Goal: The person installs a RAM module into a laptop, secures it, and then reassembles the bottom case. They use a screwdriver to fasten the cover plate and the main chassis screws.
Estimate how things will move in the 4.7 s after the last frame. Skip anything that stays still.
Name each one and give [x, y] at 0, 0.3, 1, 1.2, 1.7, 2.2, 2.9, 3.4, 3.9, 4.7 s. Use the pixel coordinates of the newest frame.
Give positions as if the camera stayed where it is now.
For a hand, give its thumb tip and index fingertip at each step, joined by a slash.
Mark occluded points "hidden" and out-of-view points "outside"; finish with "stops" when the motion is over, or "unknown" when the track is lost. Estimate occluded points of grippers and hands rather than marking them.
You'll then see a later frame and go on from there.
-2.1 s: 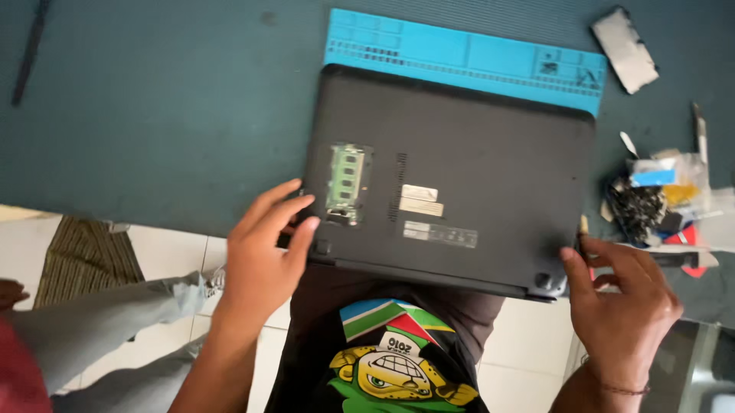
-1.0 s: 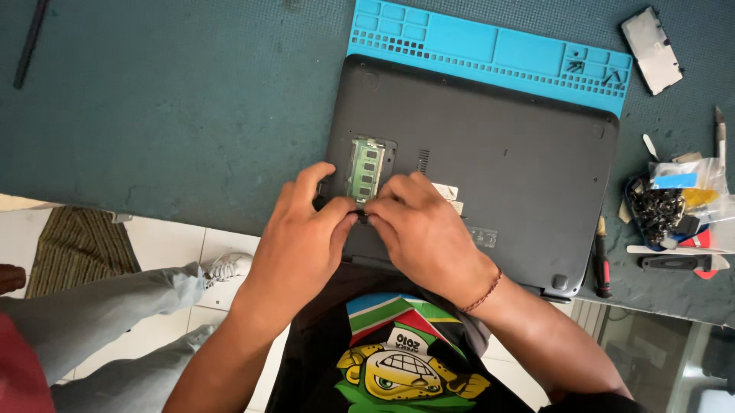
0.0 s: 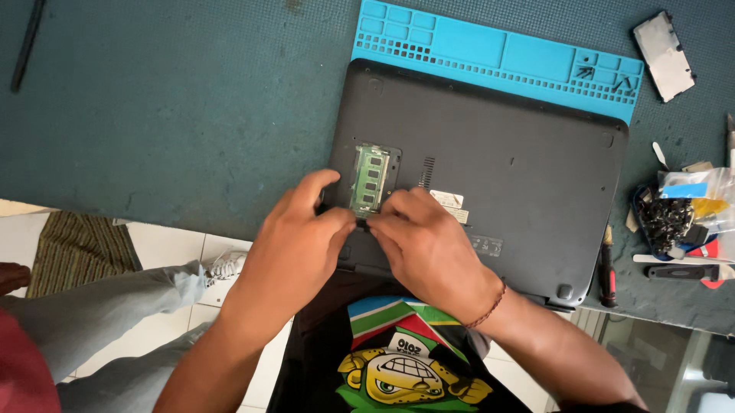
left hand: [344, 224]/[341, 227] [347, 214]/[331, 185] [348, 222]/[336, 173] [351, 218]/[339, 171] [349, 220]/[335, 172] [333, 214]/[329, 176] [344, 219]/[334, 174] [346, 217]/[336, 164] stops
right hand: [375, 223]/[370, 227] [372, 220]/[387, 236] [370, 218]/[379, 220] [370, 219]/[379, 221] [366, 225]/[378, 221] [363, 219]/[366, 220] [364, 217]/[360, 218] [369, 222]/[384, 227] [371, 227]/[373, 225] [373, 238]/[372, 229]

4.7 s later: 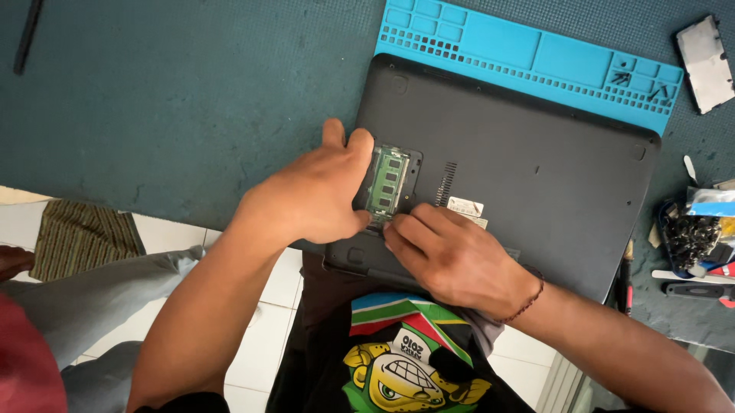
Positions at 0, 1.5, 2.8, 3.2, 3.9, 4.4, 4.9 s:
left hand: [362, 220]/[355, 167] [360, 216]/[357, 163] [366, 218]/[357, 166] [363, 217]/[354, 159] [367, 222]/[356, 161] [368, 224]/[359, 169] [380, 224]/[355, 172]
right hand: [396, 250]/[393, 238] [393, 233]/[398, 231] [393, 219]/[402, 214] [397, 217]/[398, 211] [415, 217]/[417, 209] [400, 215]/[410, 206] [586, 284]/[586, 256]

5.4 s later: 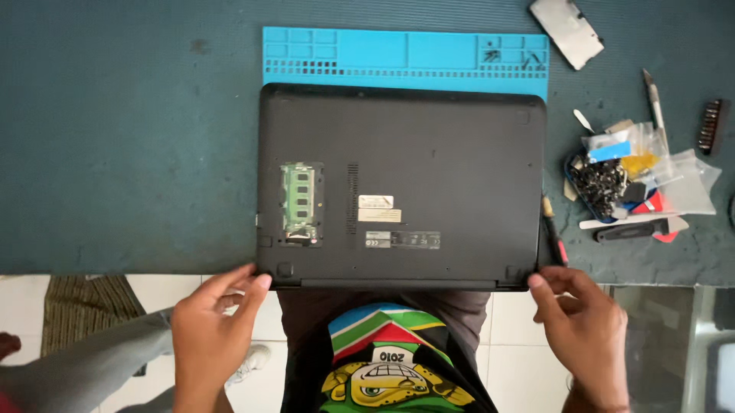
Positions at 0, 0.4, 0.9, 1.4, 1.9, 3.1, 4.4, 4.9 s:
black cover plate with silver underside: [566, 30] [566, 30] [566, 30] [566, 30] [566, 30] [566, 30] [566, 30] [561, 11]
left hand: [262, 281]/[251, 268] [259, 269]/[256, 268] [252, 264]/[245, 266] [258, 262]/[245, 248] [271, 265]/[259, 255] [276, 248]/[274, 234] [489, 255]/[498, 209] [501, 223]/[504, 183]
right hand: [536, 280]/[541, 277] [528, 276]/[533, 268] [528, 275]/[532, 269] [530, 271]/[530, 268] [529, 270]/[533, 267] [538, 264]/[548, 258] [569, 157]/[579, 158] [566, 39]/[575, 42]

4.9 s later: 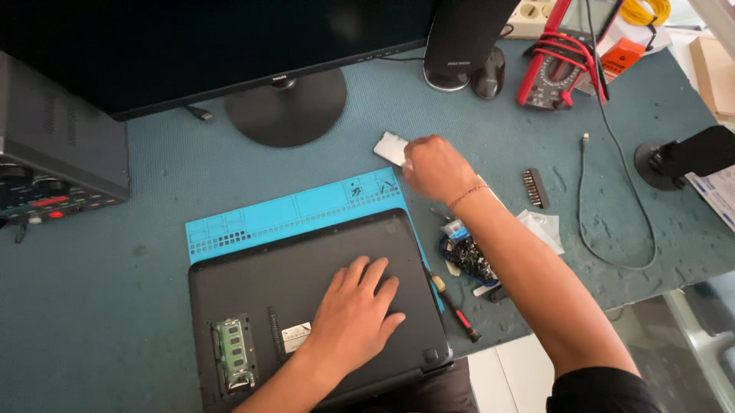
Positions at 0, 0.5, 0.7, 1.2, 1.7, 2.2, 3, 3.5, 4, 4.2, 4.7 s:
black cover plate with silver underside: [397, 150] [404, 216] [405, 274] [390, 335] [378, 333] [278, 355] [183, 372] [208, 341] [222, 360] [219, 368] [217, 366]
black and red screwdriver: [454, 307] [454, 307] [454, 307] [454, 307] [458, 302] [376, 319] [317, 319] [271, 301] [250, 312] [244, 320] [238, 326]
left hand: [399, 317]/[390, 284] [384, 320]/[364, 270] [371, 332]/[345, 282] [380, 348]/[365, 325] [370, 348]/[358, 317] [273, 370]/[247, 330] [174, 388]/[137, 341] [185, 374]/[195, 350] [240, 398]/[210, 361] [232, 400]/[200, 371] [232, 398]/[205, 376]
right hand: [409, 165]/[417, 164] [435, 222]/[432, 223] [435, 282]/[433, 283] [423, 336]/[420, 337] [454, 308]/[454, 296] [367, 322]/[361, 310] [296, 335]/[296, 319] [246, 315]/[251, 306] [236, 325]/[235, 310] [234, 332]/[234, 320] [224, 331]/[228, 316]

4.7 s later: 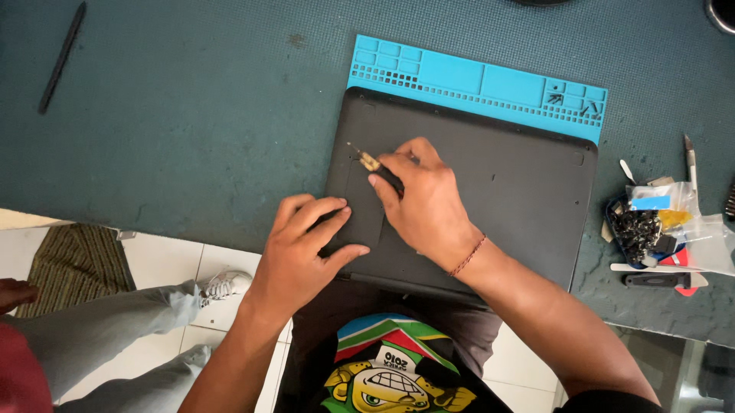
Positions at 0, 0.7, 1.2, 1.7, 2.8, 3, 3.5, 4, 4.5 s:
black cover plate with silver underside: [363, 206] [367, 203] [367, 205] [368, 205] [368, 204] [368, 204] [366, 209] [378, 209] [391, 209]
black and red screwdriver: [390, 178] [385, 184] [412, 198] [411, 193] [412, 193] [412, 197] [403, 201] [458, 222] [638, 104]
left hand: [366, 245]/[349, 211] [367, 239]/[347, 211] [366, 245]/[344, 203] [377, 243]/[344, 203] [367, 242]/[357, 200] [365, 242]/[357, 199] [377, 233]/[359, 187] [378, 208]/[381, 164] [490, 197]/[493, 168]
right hand: [374, 175]/[381, 162] [372, 185]/[377, 171] [389, 202]/[391, 181] [391, 203]/[391, 175] [389, 198]/[391, 180] [388, 198]/[392, 182] [379, 209]/[389, 189] [438, 223]/[447, 207] [626, 100]/[619, 88]

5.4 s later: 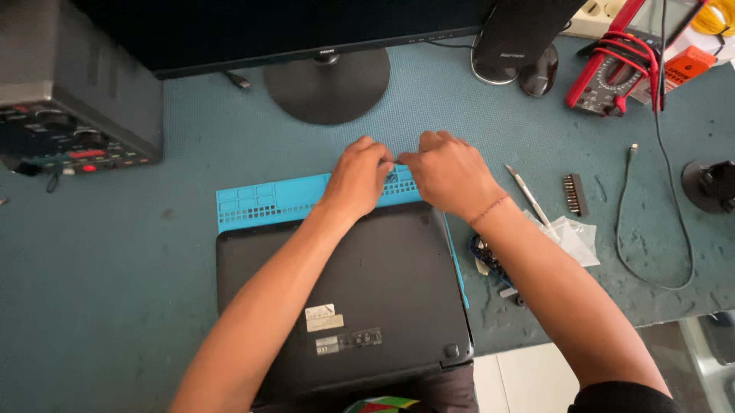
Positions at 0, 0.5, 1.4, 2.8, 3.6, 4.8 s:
black and red screwdriver: [407, 163] [376, 299] [393, 386] [371, 403] [322, 373] [214, 344]
tiny black screw: hidden [349, 299] [344, 393] outside [260, 405] [227, 353]
left hand: [389, 167]/[389, 162] [345, 297]/[346, 290] [343, 392]/[343, 382] outside [272, 400]/[265, 394] [266, 362]/[249, 341]
right hand: [416, 167]/[419, 172] [381, 304]/[361, 293] [379, 389]/[375, 376] [378, 406]/[359, 390] [320, 385]/[334, 343] [247, 351]/[195, 334]

